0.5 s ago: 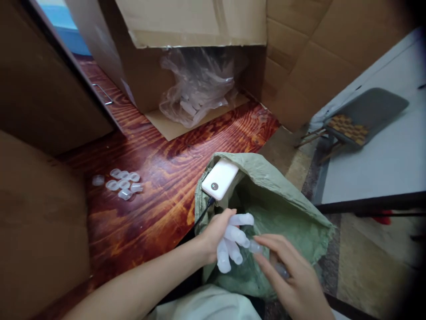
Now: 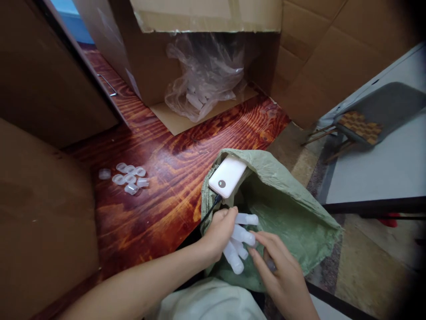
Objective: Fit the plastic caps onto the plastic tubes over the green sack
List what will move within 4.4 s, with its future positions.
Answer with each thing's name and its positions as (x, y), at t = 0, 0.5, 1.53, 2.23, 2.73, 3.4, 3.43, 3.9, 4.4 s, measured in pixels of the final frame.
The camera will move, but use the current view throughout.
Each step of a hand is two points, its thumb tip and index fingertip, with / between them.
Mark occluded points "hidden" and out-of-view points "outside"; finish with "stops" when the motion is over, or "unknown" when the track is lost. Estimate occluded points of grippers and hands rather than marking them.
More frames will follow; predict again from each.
bunch of translucent plastic tubes: (239, 238) (239, 241) hidden (250, 258) (241, 246) (244, 250) (244, 251) (245, 256) (244, 256)
small translucent plastic cap: (252, 239) (253, 244) (255, 256) (260, 268) (254, 247) (256, 252) (256, 253) (256, 259) (256, 260)
small translucent plastic cap: (270, 264) hidden hidden (260, 290) (263, 270) (251, 271) (251, 271) (251, 277) (248, 276)
right hand: (253, 248)/(248, 236) (261, 252)/(258, 271) (255, 267)/(253, 256) (270, 259)/(256, 267) (262, 276)/(258, 256) (252, 280)/(251, 268) (252, 278)/(249, 271) (257, 295)/(248, 280) (250, 286)/(250, 272)

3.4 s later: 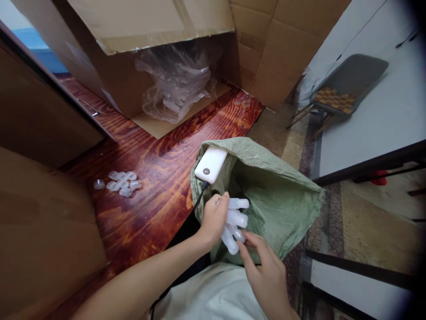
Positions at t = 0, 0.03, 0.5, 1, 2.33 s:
right hand: (242, 243)/(241, 234) (242, 242)/(241, 238) (249, 255)/(242, 247) (243, 250)/(242, 239) unknown

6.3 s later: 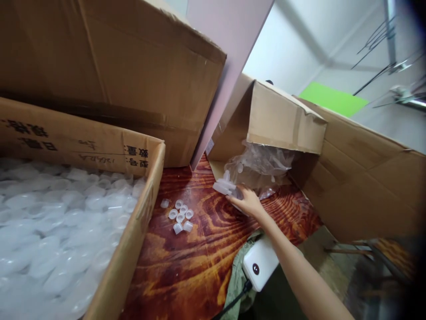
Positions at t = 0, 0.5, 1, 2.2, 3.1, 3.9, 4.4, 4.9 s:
pile of translucent plastic tubes: (225, 186) (229, 202) stops
right hand: (228, 197)/(234, 188) (245, 191)/(247, 190) (260, 206)/(262, 206) (173, 240)/(170, 232) outside outside outside outside

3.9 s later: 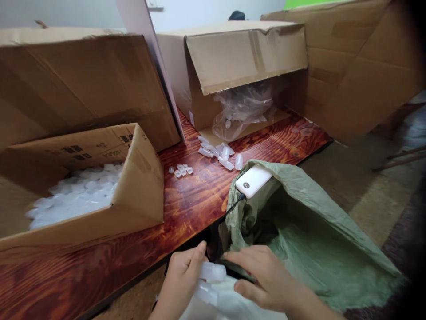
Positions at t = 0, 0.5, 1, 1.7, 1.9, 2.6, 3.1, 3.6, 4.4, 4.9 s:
bunch of translucent plastic tubes: (208, 281) (213, 260) (216, 262) (224, 273) (224, 259) (229, 256) (290, 276) hidden hidden hidden
small translucent plastic cap: hidden (246, 263) (229, 276) (233, 288) hidden hidden hidden hidden hidden hidden
left hand: (206, 240)/(206, 271) (205, 230)/(207, 254) (208, 231)/(210, 255) (217, 235)/(214, 264) (216, 235)/(213, 263) (218, 239)/(222, 260) (283, 274)/(283, 263) (240, 249)/(248, 239) (234, 159)/(219, 161) (210, 151)/(207, 142)
right hand: (235, 285)/(224, 262) (238, 260)/(235, 259) (231, 284)/(224, 272) (240, 317)/(230, 284) (238, 318)/(229, 286) (233, 272)/(230, 280) (288, 270)/(282, 268) (285, 227)/(302, 226) (282, 251)/(279, 251) (282, 249)/(277, 248)

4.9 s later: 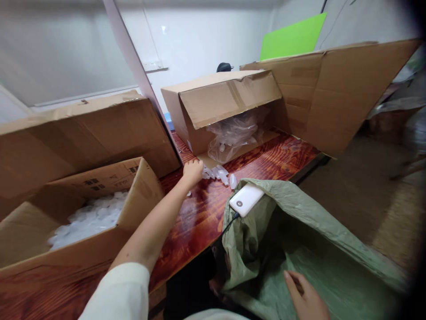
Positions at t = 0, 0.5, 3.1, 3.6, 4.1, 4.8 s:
bunch of translucent plastic tubes: hidden (202, 170) hidden (204, 265) (216, 281) (220, 303)

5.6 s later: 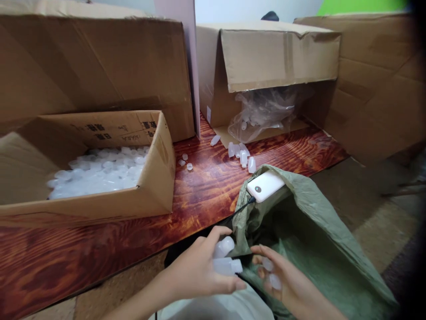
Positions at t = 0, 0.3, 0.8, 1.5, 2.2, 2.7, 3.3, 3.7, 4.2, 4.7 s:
bunch of translucent plastic tubes: (225, 258) (233, 265) (234, 265) (234, 279) (236, 289) (242, 280) (240, 259) (235, 253) (233, 246) (242, 252)
small translucent plastic cap: (268, 264) (268, 260) (254, 257) (254, 295) (256, 310) (260, 291) (255, 250) (249, 240) (249, 234) (257, 239)
left hand: (242, 290)/(230, 234) (254, 307)/(237, 247) (255, 308)/(236, 239) (256, 313)/(242, 258) outside/(246, 269) (262, 316)/(248, 255) (252, 253)/(237, 242) (245, 241)/(233, 237) (245, 235)/(233, 232) (256, 239)/(240, 235)
right hand: (260, 244)/(253, 249) (266, 253)/(258, 256) (248, 257)/(247, 253) (256, 309)/(258, 301) outside/(247, 299) (263, 277)/(257, 298) (259, 290)/(252, 268) (263, 296)/(251, 281) (255, 284)/(244, 271) outside/(257, 267)

